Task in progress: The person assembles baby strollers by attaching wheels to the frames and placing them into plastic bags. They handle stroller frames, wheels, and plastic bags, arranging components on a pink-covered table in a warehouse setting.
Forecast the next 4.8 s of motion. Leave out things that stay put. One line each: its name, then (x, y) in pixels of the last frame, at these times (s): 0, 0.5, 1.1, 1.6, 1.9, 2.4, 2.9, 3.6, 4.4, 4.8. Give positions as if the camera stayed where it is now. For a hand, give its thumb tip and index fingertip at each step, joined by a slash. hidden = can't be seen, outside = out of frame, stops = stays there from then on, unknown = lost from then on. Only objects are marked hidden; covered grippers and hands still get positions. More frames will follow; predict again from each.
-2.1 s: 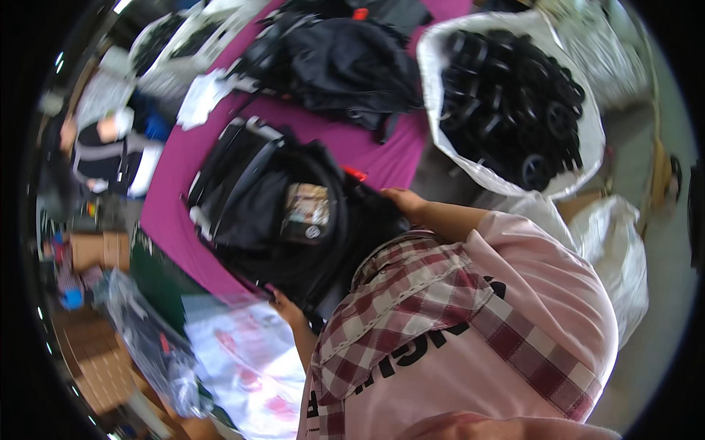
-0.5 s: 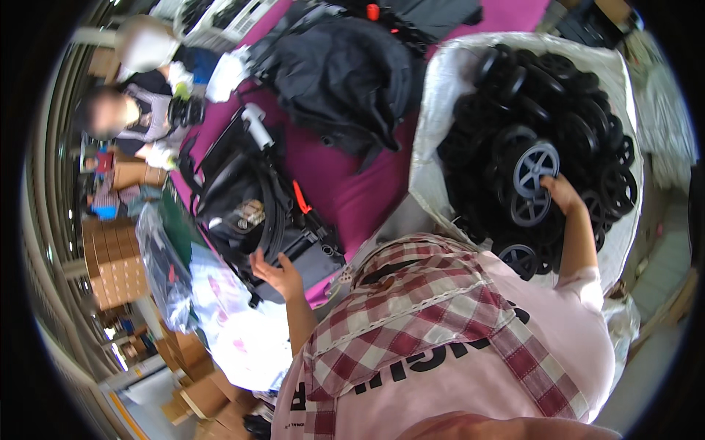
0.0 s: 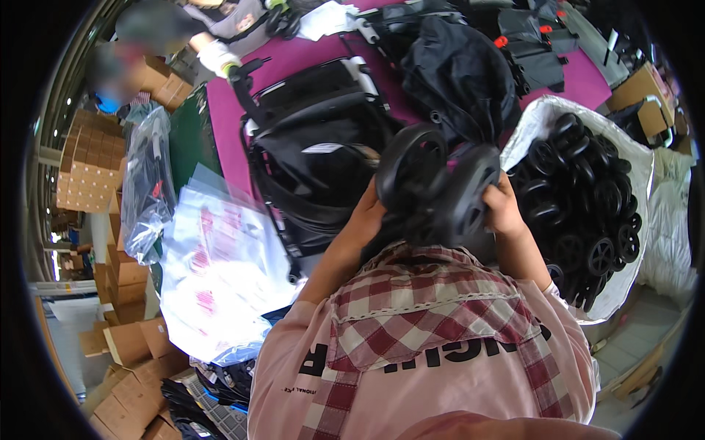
folded black stroller with tag: (325, 165) (325, 165) (325, 165) (257, 127) (263, 135) (292, 128) (294, 123) (297, 127) (283, 117) (282, 117)
black double stroller wheel: (410, 170) (292, 232) (282, 166) (241, 115) stops
black double stroller wheel: (465, 196) (427, 143) (354, 138) (269, 86) stops
left hand: (394, 196)/(392, 179) (270, 231)/(272, 221) (280, 186)/(271, 176) (248, 174)/(233, 163) (244, 202)/(229, 202) (285, 203)/(281, 211) (294, 170)/(273, 155) (299, 203)/(305, 205) (289, 198)/(285, 182) (279, 192)/(279, 179)
right hand: (476, 192)/(462, 181) (457, 129)/(450, 128) (367, 135)/(368, 141) (361, 127)/(365, 134) (355, 171)/(364, 174) (383, 131)/(390, 130) (387, 161)/(398, 146) (377, 133)/(392, 136) (385, 130)/(368, 114) (372, 114)/(362, 105)

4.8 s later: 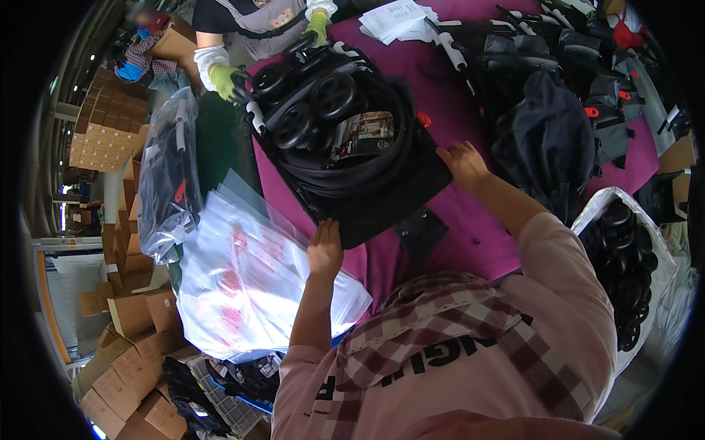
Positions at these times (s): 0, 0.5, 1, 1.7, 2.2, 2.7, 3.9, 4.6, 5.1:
folded black stroller with tag: (347, 148) (340, 139) (338, 146) (327, 154) stops
clear plastic bag with red print: (251, 275) (251, 275) (251, 275) (251, 275) (251, 275) (241, 288) (240, 295) (234, 310) (221, 327)
left hand: (334, 237)/(336, 222) (326, 208)/(316, 200) (304, 220)/(296, 213) (314, 272)/(294, 269) (318, 282)/(294, 278) (273, 282)/(259, 280) (255, 302)/(257, 303) (209, 342)/(212, 334) (271, 321)/(266, 318)
right hand: (450, 165)/(441, 151) (429, 143)/(425, 128) (405, 172)/(416, 157) (490, 190)/(492, 180) (432, 273)/(435, 265) (406, 280)/(410, 271) (382, 286)/(383, 276) (304, 258)/(309, 249) (242, 261)/(253, 268)

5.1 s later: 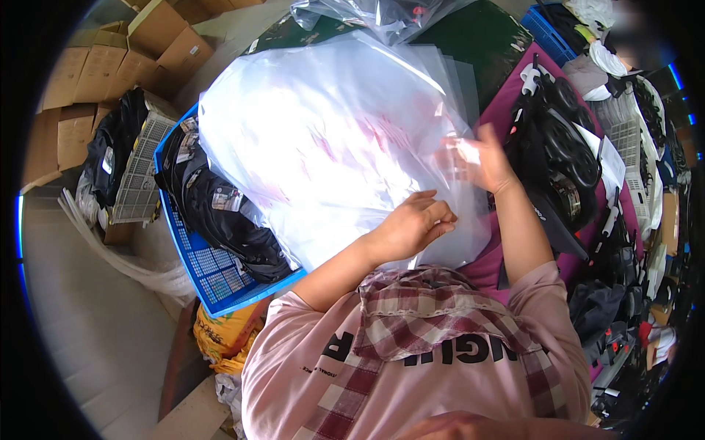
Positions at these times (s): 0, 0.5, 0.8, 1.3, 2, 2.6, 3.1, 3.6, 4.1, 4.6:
clear plastic bag with red print: (352, 148) (445, 129) (488, 139) (523, 136) (589, 243) (575, 271) (538, 265) (546, 278) (515, 300) (219, 418)
left hand: (449, 226)/(448, 218) (313, 183)/(287, 177) (330, 129)/(311, 116) (342, 124)/(333, 109) (535, 298)/(541, 289) (513, 314)/(509, 309) (477, 258)/(486, 237) (513, 301)/(533, 282) (454, 314)/(473, 312) (131, 362)/(112, 363)
right hand: (458, 141)/(438, 150) (677, 182)/(680, 181) (623, 303)/(629, 303) (604, 280)/(608, 275) (544, 315)/(542, 307) (526, 344)/(522, 344) (458, 361)/(461, 360) (531, 358)/(568, 350) (573, 317)/(568, 318) unknown

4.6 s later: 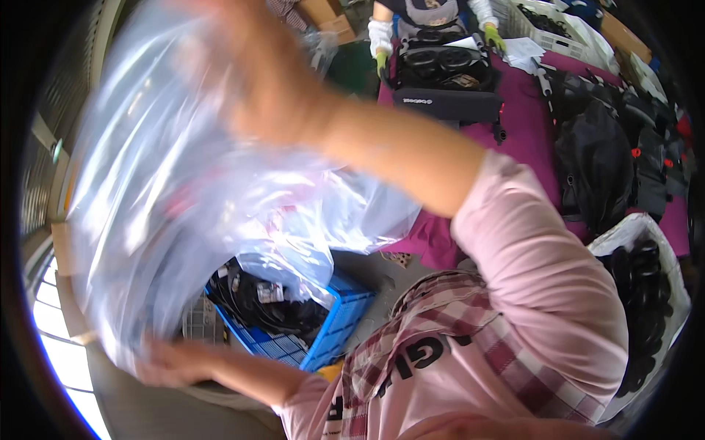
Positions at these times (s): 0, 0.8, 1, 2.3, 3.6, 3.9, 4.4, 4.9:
clear plastic bag with red print: (182, 187) (302, 207) (332, 175) (353, 125) (430, 102) (436, 87) (456, 77) (456, 77)
left hand: (171, 320)/(158, 322) (262, 205)/(245, 177) (267, 156)/(248, 130) (325, 104)/(312, 81) (382, 30)/(373, 32) (398, 27)/(387, 26) (385, 70)/(382, 60) (425, 115)/(428, 105)
right hand: (183, 81)/(181, 20) (355, 270)/(348, 244) (403, 233)/(401, 219) (381, 176)/(379, 156) (474, 160)/(470, 157) (487, 93)/(488, 94) (489, 184)/(488, 185) (575, 237)/(584, 238)

